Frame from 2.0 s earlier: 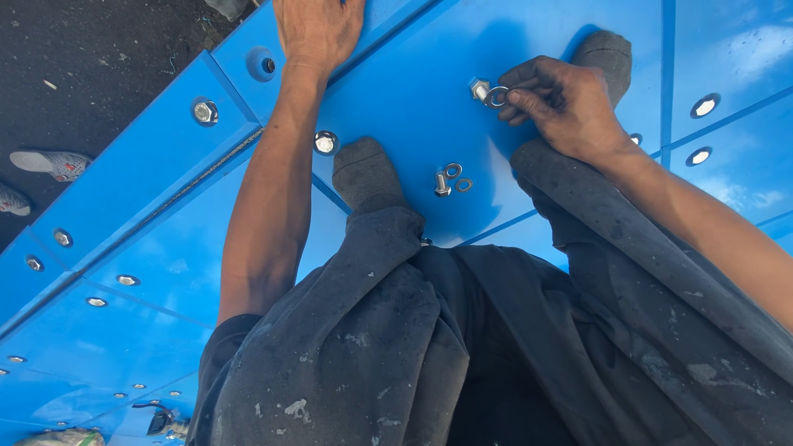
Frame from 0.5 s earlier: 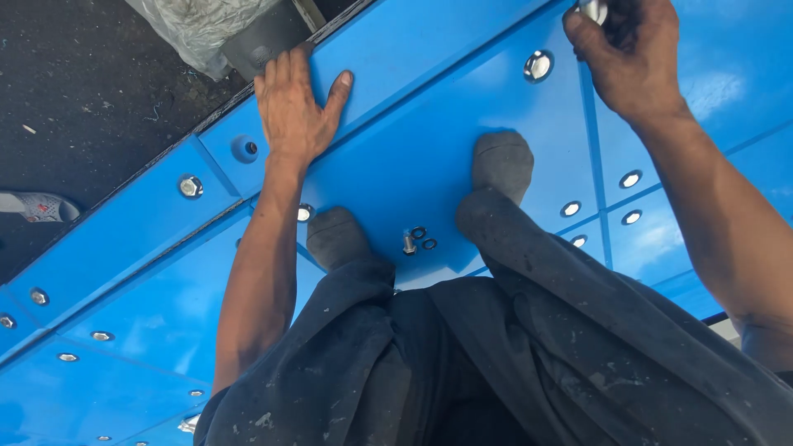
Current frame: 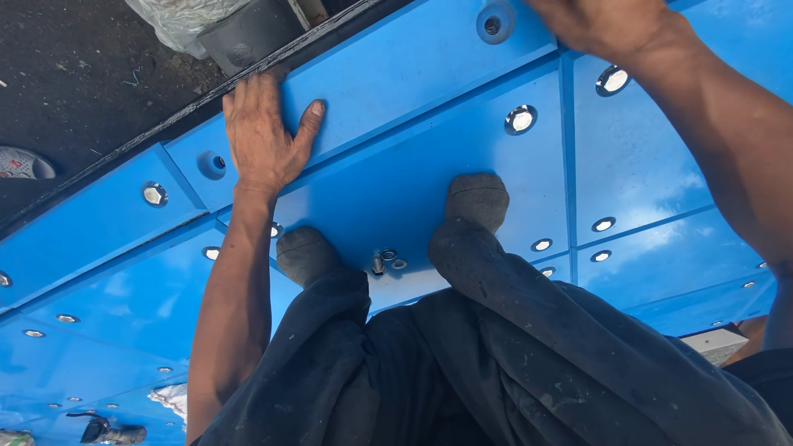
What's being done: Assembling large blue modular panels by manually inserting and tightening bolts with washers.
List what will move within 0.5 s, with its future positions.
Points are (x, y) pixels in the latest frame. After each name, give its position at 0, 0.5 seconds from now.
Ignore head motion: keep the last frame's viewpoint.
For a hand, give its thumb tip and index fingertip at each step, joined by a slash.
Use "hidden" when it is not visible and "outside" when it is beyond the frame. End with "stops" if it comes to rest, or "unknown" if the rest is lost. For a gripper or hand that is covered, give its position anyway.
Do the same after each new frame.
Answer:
steel hex bolt: (544, 48) (515, 12)
left hand: (326, 106)/(288, 76) (351, 165)/(297, 68)

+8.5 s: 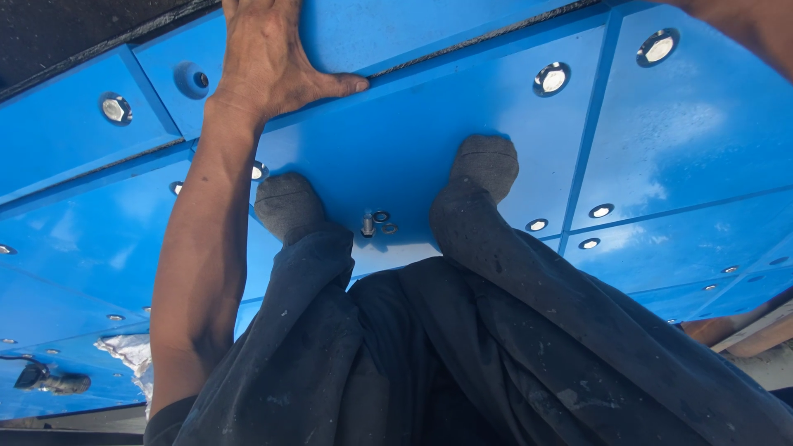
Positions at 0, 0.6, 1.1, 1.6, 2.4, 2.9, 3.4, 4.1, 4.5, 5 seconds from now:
steel hex bolt: (368, 225) (368, 225) (376, 195) (385, 158) (399, 153) stops
metal washer: (380, 217) (380, 217) (380, 217) (380, 217) hidden hidden (388, 184) (388, 160) (387, 148) hidden
blue edge strip: (365, 31) (338, 58) hidden hidden hidden hidden hidden hidden hidden hidden
left hand: (355, 92)/outside (361, 84)/(334, 41) unknown

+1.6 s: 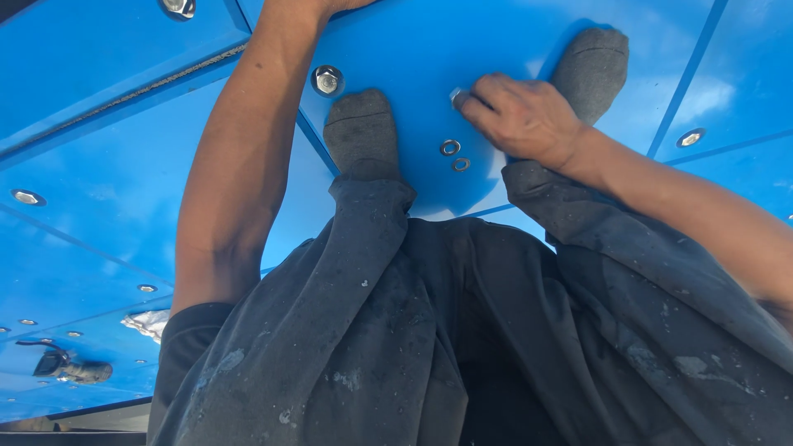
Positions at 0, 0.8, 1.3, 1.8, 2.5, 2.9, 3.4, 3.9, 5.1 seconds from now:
steel hex bolt: (457, 95) (470, 91) (470, 91) (470, 91) (470, 91) (470, 91) (470, 91) (454, 105) outside
metal washer: (450, 147) hidden hidden (476, 113) (481, 83) (484, 66) hidden hidden hidden
right hand: (470, 121)/(461, 110) (458, 158)/(454, 152) (468, 162)/(456, 159) (495, 128)/(488, 123) (471, 50)/(470, 23) (501, 60)/(505, 57) (498, 119)/(485, 111) (456, 125)/(438, 103) (268, 22)/outside

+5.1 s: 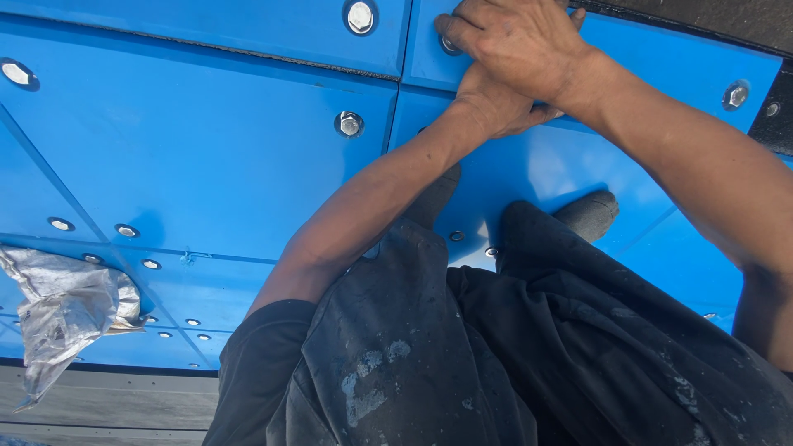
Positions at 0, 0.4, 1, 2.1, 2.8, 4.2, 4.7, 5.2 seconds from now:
steel hex bolt: (449, 43) (445, 37) hidden (450, 26) (444, 28) (449, 39) (449, 34) (478, 59)
left hand: (562, 110)/(570, 37) (562, 106)/(574, 33) (554, 122)/(554, 47) (532, 143)/(535, 76) (527, 140)/(532, 85) unknown
right hand: (448, 76)/(453, 27) (489, 54)/(474, 32) (440, 38)/(478, 9) (463, 42)/(464, 10) (447, 47)/(464, 13) (468, 34)/(453, 18) (465, 39)/(478, 32) (542, 218)/(550, 205)

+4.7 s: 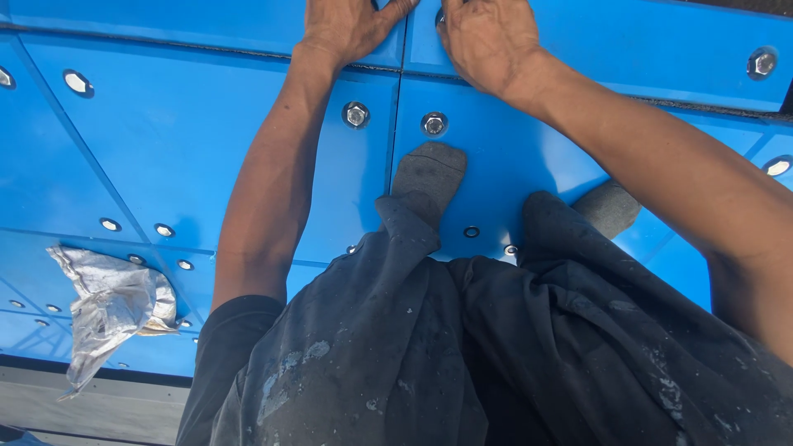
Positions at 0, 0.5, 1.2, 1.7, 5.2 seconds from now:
steel hex bolt: (441, 19) (468, 36) (511, 64) (511, 64) hidden
crumpled white bag: (114, 304) (114, 304) hidden hidden (115, 274)
right hand: (463, 29)/(476, 21) (551, 200)/(558, 187) (627, 362)/(616, 357) (601, 346)/(594, 341) (92, 280)/(81, 285)

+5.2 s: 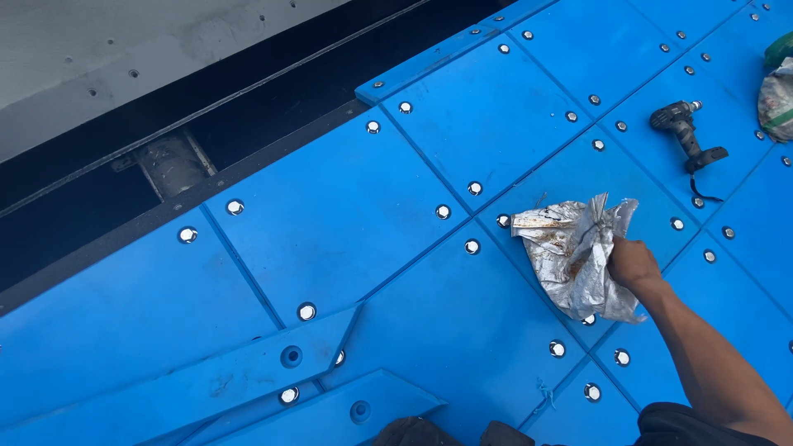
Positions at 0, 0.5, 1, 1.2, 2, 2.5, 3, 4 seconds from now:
blue strip with angled end: (328, 415) (328, 415) (328, 415) (328, 415) (328, 415) (267, 405) (207, 387) outside
right hand: (602, 262)/(604, 244) outside outside outside outside/(226, 433) outside/(268, 416) outside/(197, 441) outside

